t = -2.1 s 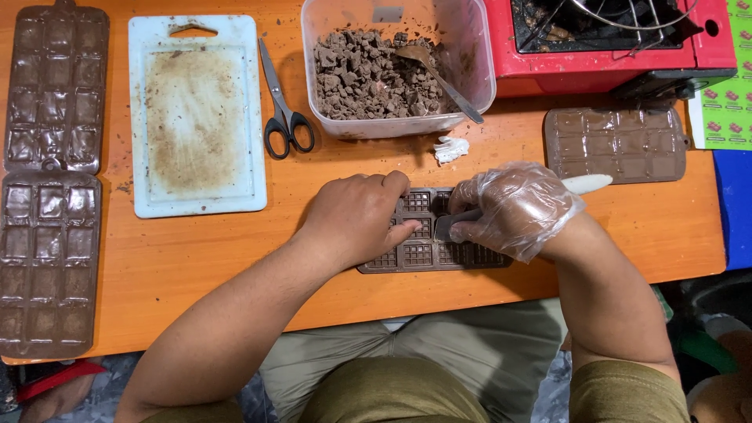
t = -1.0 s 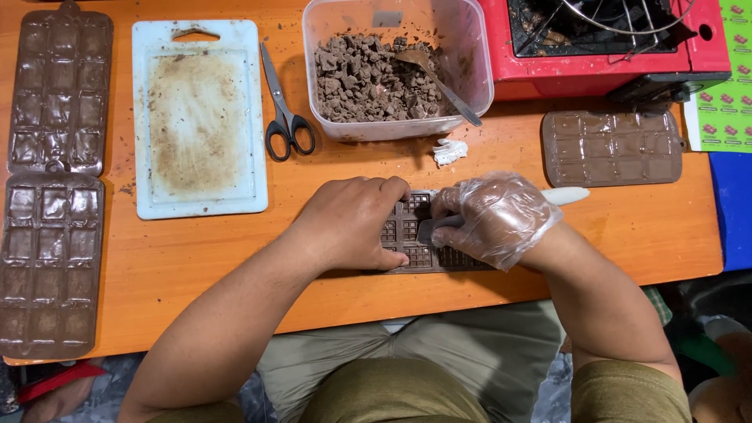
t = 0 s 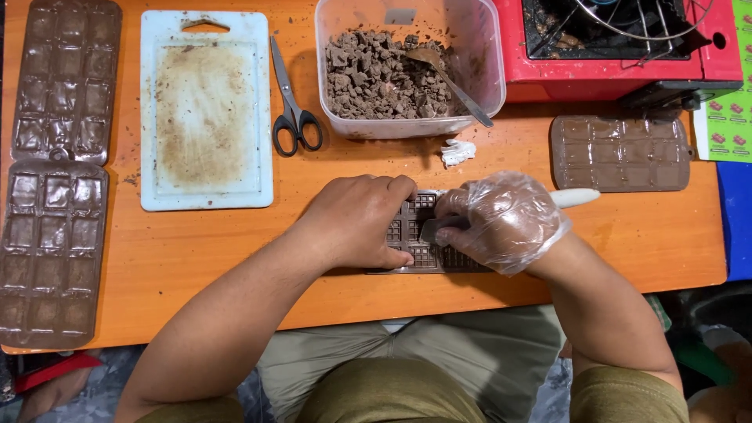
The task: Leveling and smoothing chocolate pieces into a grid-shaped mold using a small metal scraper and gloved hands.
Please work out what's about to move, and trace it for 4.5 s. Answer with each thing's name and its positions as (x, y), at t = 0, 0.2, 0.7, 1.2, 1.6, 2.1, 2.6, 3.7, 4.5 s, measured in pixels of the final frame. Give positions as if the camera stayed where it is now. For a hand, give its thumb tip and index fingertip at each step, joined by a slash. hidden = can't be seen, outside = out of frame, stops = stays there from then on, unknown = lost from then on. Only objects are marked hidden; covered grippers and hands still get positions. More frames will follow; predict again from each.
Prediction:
metal spatula with white handle: (442, 227) (424, 233) (424, 233) (427, 232) (428, 233) (436, 235) (440, 237) (447, 218) (454, 225)
right hand: (439, 228)/(442, 210) (418, 229)/(421, 218) (424, 232)/(425, 224) (430, 224)/(428, 217) (428, 230)/(426, 220) (435, 228)/(431, 223) (444, 235)/(445, 229) (435, 229)/(420, 226) (448, 240)/(442, 227)

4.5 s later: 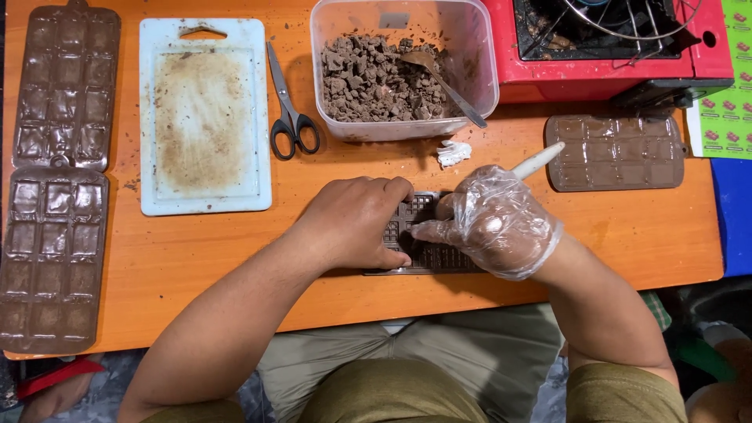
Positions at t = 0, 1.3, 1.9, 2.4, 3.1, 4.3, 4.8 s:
brown waffle-pattern silicone mold: (414, 236) (434, 247) stops
metal spatula with white handle: (449, 226) (435, 211) (460, 208) (497, 130) (457, 155) (569, 242) (560, 240)
left hand: (399, 265)/(402, 200) (425, 225)/(413, 207) (409, 199)/(403, 211) (359, 151)/(344, 128) (359, 134)/(349, 124) (379, 197)/(351, 174) (376, 262)/(343, 219)
right hand: (444, 241)/(438, 228) (436, 209)/(421, 209) (479, 218)/(474, 214) (523, 159)/(516, 138) (470, 165)/(493, 173) (530, 253)/(536, 262) (516, 252)/(531, 257)

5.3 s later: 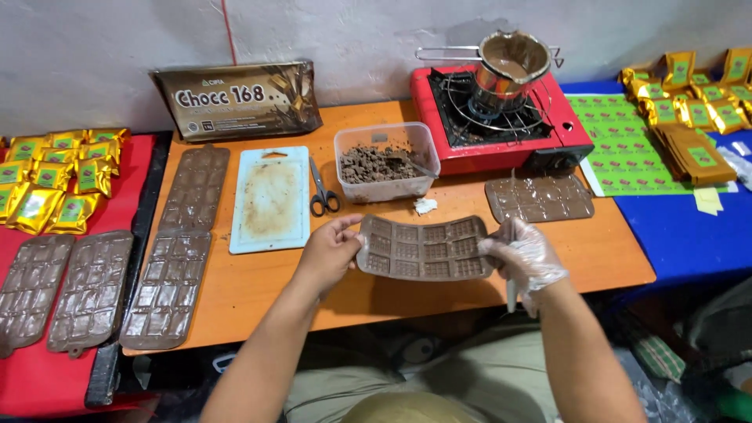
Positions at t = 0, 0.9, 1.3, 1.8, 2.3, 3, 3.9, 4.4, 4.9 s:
brown waffle-pattern silicone mold: (423, 249) (403, 145) (401, 145) (427, 242) (415, 257) (418, 250) (410, 246) stops
metal spatula with white handle: (515, 223) (456, 159) (462, 153) (520, 242) (513, 238) (447, 231) (446, 214) (441, 219) (444, 224)
left hand: (360, 242)/(359, 221) (345, 124)/(352, 128) (343, 132)/(349, 130) (358, 241)/(353, 219) (362, 266)/(343, 244) (411, 279)/(396, 234) (399, 248)/(394, 231) stops
right hand: (481, 243)/(494, 245) (475, 167)/(457, 151) (474, 158)/(469, 157) (493, 242)/(519, 245) (483, 254)/(506, 245) (454, 227)/(453, 223) (454, 212)/(450, 209) (451, 215)/(451, 216) (458, 220)/(460, 221)

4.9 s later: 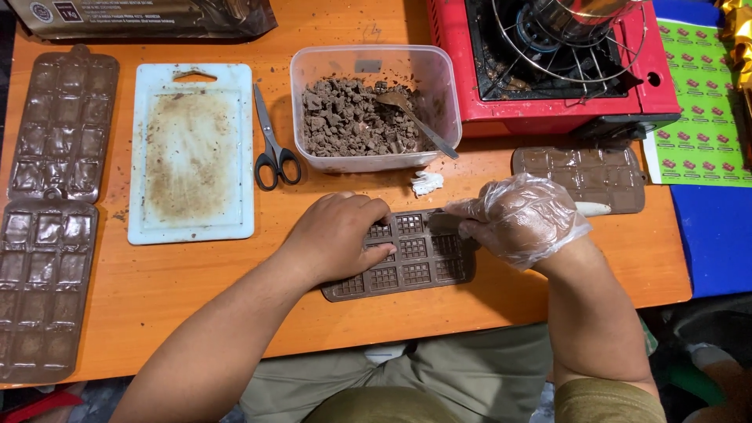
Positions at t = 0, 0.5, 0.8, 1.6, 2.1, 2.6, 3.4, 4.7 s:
metal spatula with white handle: (450, 221) (449, 226) (451, 226) (450, 229) (451, 228) (452, 232) (454, 245) (451, 253)
right hand: (472, 222)/(472, 217) (467, 219)/(464, 223) (464, 219)/(465, 217) (463, 223)/(456, 220) (466, 224)/(457, 217) (471, 228)/(456, 220) (465, 238)/(461, 236) (466, 247)/(454, 241)

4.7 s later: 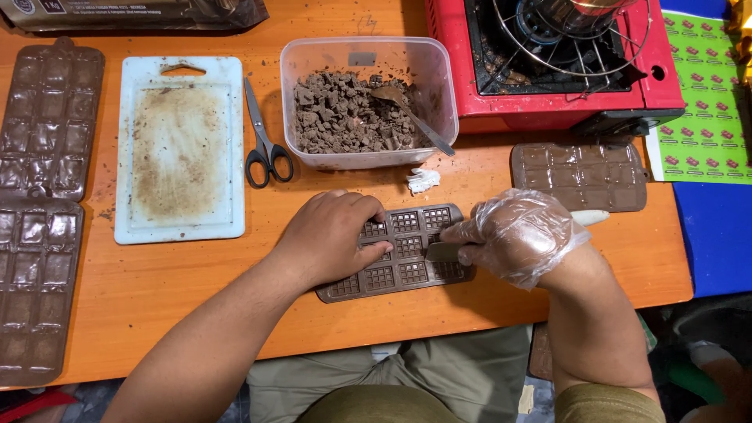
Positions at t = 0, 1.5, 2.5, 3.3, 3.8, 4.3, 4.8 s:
metal spatula with white handle: (448, 251) (434, 231) (436, 225) (434, 232) (431, 238) (425, 238) (428, 249)
right hand: (463, 246)/(450, 240) (446, 231)/(448, 231) (443, 221)/(444, 222) (442, 226)/(446, 232) (439, 231)/(445, 237) (431, 237)/(437, 242) (438, 243)/(442, 246)

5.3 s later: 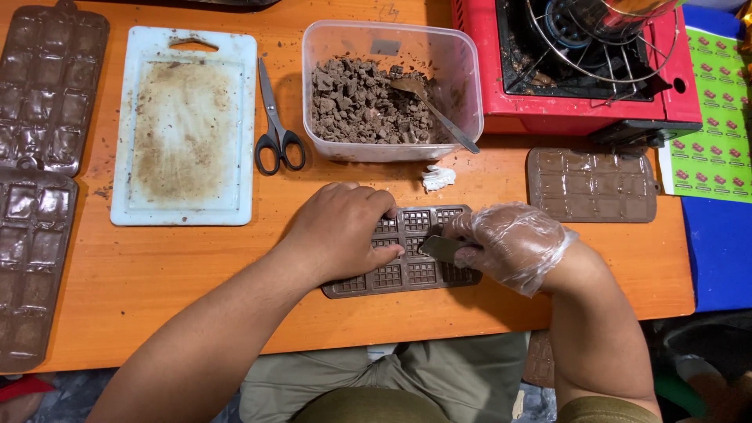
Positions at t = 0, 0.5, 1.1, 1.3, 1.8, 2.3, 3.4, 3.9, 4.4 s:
metal spatula with white handle: (445, 249) (439, 252) (442, 255) (433, 257) (427, 261) (427, 260) (427, 273) (447, 241) (445, 241)
right hand: (452, 248)/(454, 251) (451, 247)/(452, 245) (454, 253)/(458, 247) (448, 253)/(455, 245) (445, 274)/(455, 259) (442, 273)/(454, 265) (440, 269)/(437, 258) (437, 256)/(431, 249) (455, 239)/(449, 238)

